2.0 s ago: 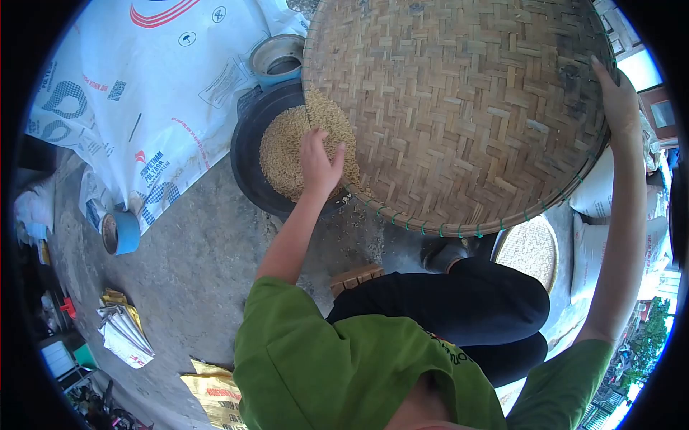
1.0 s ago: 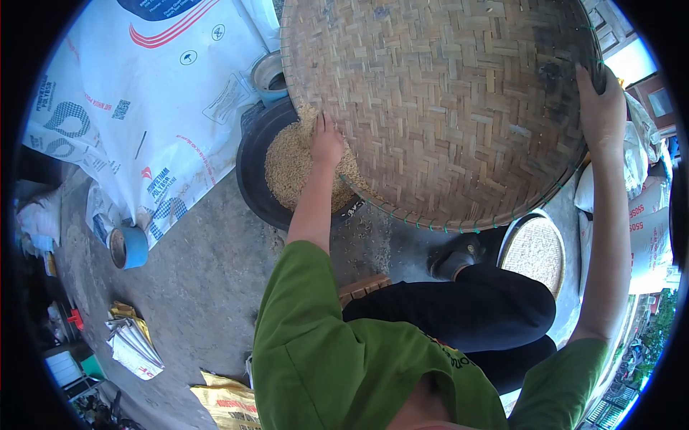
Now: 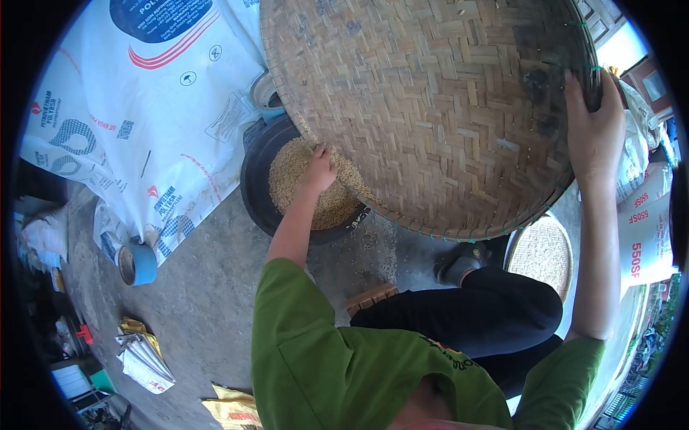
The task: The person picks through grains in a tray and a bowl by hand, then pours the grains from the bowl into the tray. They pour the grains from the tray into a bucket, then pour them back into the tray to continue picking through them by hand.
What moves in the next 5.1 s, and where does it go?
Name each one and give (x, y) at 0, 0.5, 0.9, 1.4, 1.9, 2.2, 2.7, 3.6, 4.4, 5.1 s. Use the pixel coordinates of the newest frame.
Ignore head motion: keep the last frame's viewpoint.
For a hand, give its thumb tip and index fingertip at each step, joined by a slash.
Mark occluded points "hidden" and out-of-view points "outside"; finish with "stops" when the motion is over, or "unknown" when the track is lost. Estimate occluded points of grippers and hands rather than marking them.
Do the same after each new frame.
large woven bamboo tray: (428, 99) (428, 101) (422, 98) (416, 99) (411, 103) (409, 101) (404, 95) (313, 167) (301, 74) (333, 38)
left hand: (332, 166)/(328, 148) (355, 179)/(341, 154) (334, 178)/(332, 168) (320, 169)/(312, 156) (368, 204)/(357, 192) (363, 207)/(361, 203) (342, 191)/(344, 193) (391, 190)/(375, 169) (367, 172)/(340, 153) (351, 163)/(331, 149)
right hand: (572, 75)/(582, 72) (575, 72)/(587, 67) (574, 62)/(588, 58) (563, 49)/(576, 48) (562, 46)/(575, 44) (560, 42)/(575, 41) (561, 33)/(575, 19) unknown

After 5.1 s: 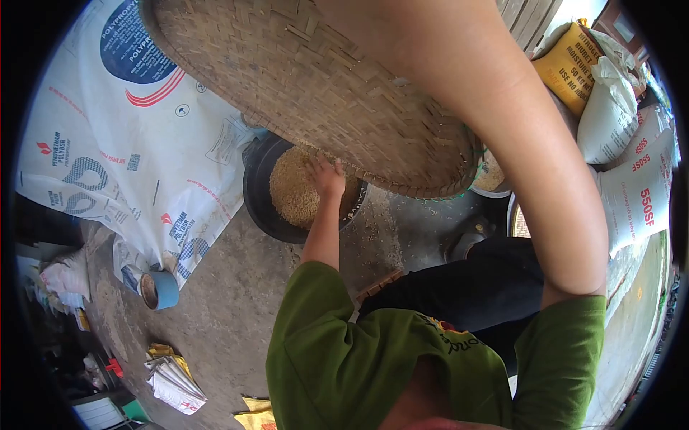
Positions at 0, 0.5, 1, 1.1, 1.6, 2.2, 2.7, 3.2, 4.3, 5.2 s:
large woven bamboo tray: (318, 84) (320, 76) (429, 78) (463, 90) (501, 127) (494, 127) (492, 130) (503, 128) (477, 120) (448, 145)
left hand: (342, 161)/(322, 152) (328, 162)/(305, 160) (338, 164)/(341, 170) (344, 158)/(349, 162) (377, 99)/(373, 99) (372, 90)/(368, 92) (362, 116)/(358, 116) (367, 113)/(365, 114) (342, 143)/(335, 146) (308, 240)/(309, 235)
right hand: outside outside (553, 26)/(558, 24) (584, 59)/(585, 55) (576, 175)/(573, 180) (566, 171)/(554, 182) (556, 165)/(556, 171) (571, 162)/(570, 165) (559, 185)/(551, 177) (577, 192)/(567, 177)

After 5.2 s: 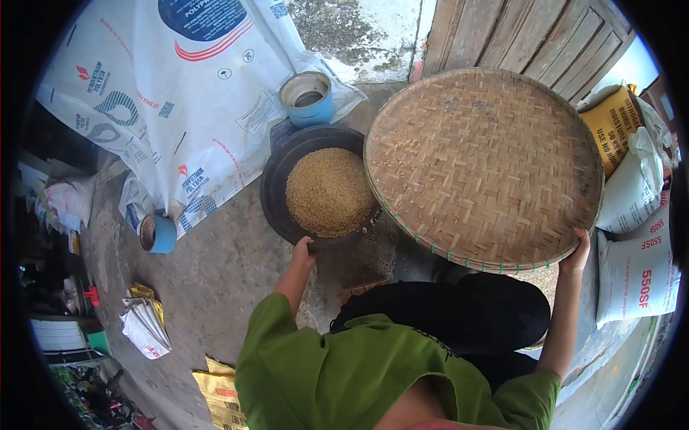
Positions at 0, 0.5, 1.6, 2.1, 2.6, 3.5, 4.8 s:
large woven bamboo tray: (483, 168) (419, 179) (276, 190) (272, 199) (289, 205) hidden hidden
black plastic basin of grain: (323, 188) (325, 255) (325, 255) (350, 230) (417, 211) (581, 262) (536, 293)
left hand: (311, 242)/(312, 237) (294, 273)/(304, 290) (248, 274)/(256, 263) (283, 260)/(289, 256) (353, 237)/(349, 230) (584, 200)/(590, 203) (531, 139)/(535, 143)
right hand: (582, 226)/(574, 213) (561, 212)/(553, 199) (367, 178)/(382, 166) (390, 205)/(398, 191) (471, 174)/(479, 178) (606, 322)/(582, 334) (540, 268)/(548, 285)

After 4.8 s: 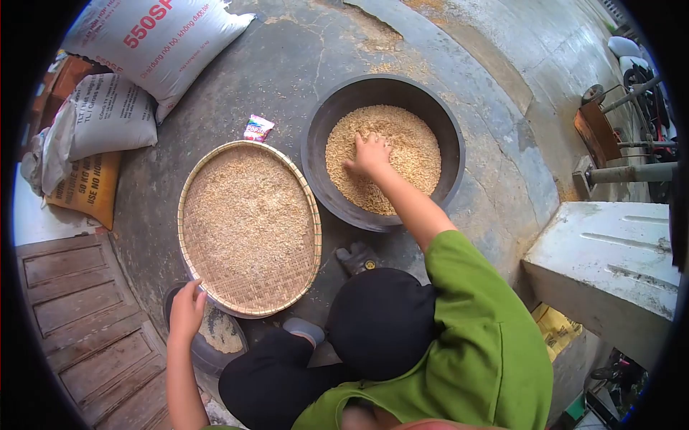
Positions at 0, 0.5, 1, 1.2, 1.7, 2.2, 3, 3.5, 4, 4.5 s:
small round bamboo sieve tray: (250, 229) (250, 229) (250, 229) (250, 229) (250, 229) (250, 228) (253, 228) (243, 242) (254, 233) (252, 224)
left hand: (203, 295)/(200, 282) (241, 374)/(233, 363) (257, 358)/(254, 349) (233, 346)/(231, 339) (219, 334)/(218, 331) (192, 263)/(177, 254) (195, 272)/(187, 270) (178, 277)/(172, 273) (186, 276)/(180, 271) (186, 280)/(178, 273)
right hand: (346, 162)/(358, 136) (425, 175)/(413, 168) (405, 164)/(405, 157) (395, 154)/(397, 149) (329, 175)/(331, 171) (215, 202)/(210, 184) (277, 169)/(285, 156) (264, 181)/(273, 171) (270, 167)/(281, 159) (272, 153)/(284, 147)

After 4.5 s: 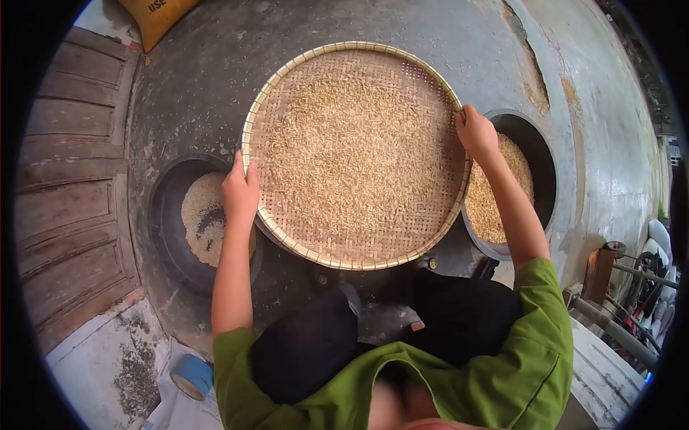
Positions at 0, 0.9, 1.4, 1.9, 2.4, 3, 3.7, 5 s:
small round bamboo sieve tray: (356, 155) (342, 157) (344, 156) (342, 156) (340, 156) (344, 148) (339, 154) (345, 157)
left hand: (248, 166)/(238, 151) (245, 178)/(239, 160) (267, 179)/(268, 174) (274, 180)/(280, 170) (305, 152)/(311, 148) (537, 154)/(528, 152) (265, 164)/(267, 149) (278, 168)/(278, 155)
right hand: (455, 119)/(464, 122) (435, 120)/(444, 117) (436, 120)/(442, 113) (436, 120)/(443, 112) (438, 121)/(444, 119) (440, 124)/(445, 123) (436, 123)/(443, 122) (435, 120)/(443, 113)

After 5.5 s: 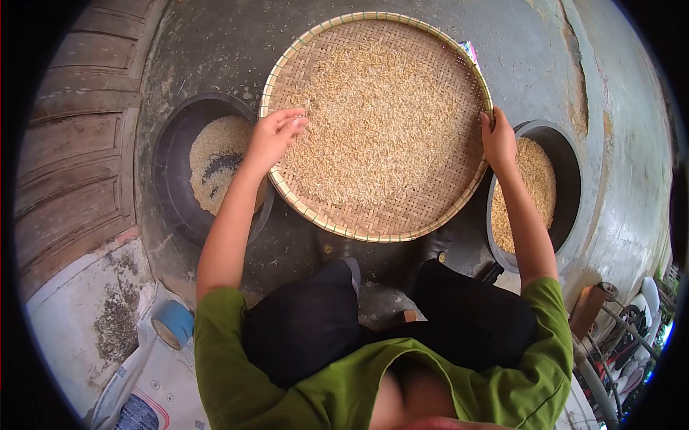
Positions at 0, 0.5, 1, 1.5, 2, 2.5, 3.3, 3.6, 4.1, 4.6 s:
left hand: (299, 122)/(302, 114) (294, 144)/(292, 139) (293, 131)/(301, 130) (300, 132)/(303, 134) (297, 127)/(308, 135) (302, 132)/(309, 134) (468, 169)/(472, 148) (327, 140)/(326, 124) (314, 132)/(319, 130) (318, 131)/(324, 130)

